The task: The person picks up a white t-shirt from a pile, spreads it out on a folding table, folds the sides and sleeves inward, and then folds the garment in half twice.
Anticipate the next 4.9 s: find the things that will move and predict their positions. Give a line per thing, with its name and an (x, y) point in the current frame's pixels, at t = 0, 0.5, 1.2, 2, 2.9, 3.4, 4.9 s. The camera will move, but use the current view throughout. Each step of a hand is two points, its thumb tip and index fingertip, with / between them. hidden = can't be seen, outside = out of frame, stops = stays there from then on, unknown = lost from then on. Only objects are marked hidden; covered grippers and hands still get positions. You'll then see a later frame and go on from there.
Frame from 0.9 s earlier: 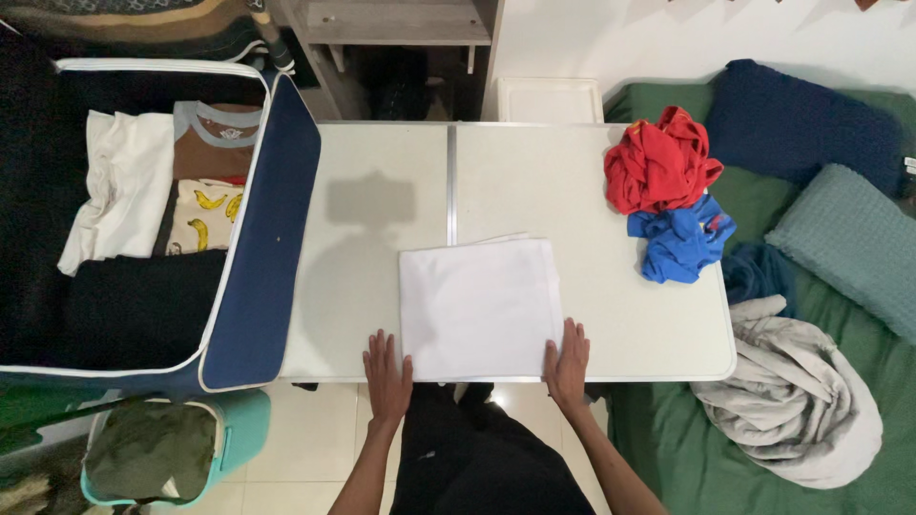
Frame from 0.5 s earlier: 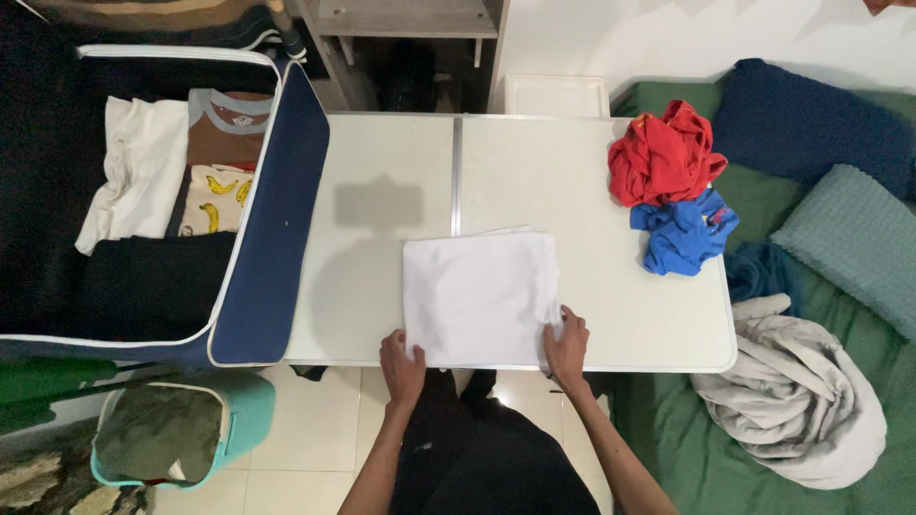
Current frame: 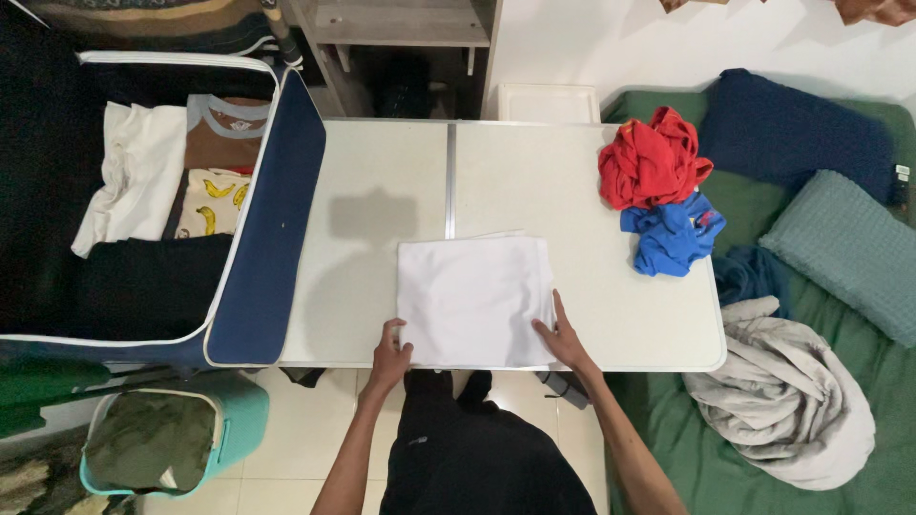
white folded garment: (475, 302) (473, 296) (471, 298) (467, 273) (466, 322) (468, 298) (478, 303)
left hand: (408, 345)/(403, 322) (399, 346)/(401, 317) (401, 346)/(403, 326) (402, 293)/(397, 292) (410, 323)/(404, 329) (383, 268)/(383, 278) (415, 324)/(391, 298)
right hand: (535, 322)/(556, 293) (561, 342)/(534, 306) (551, 341)/(518, 307) (527, 294)/(524, 269) (514, 313)/(513, 294) (524, 282)/(516, 288) (533, 304)/(558, 266)

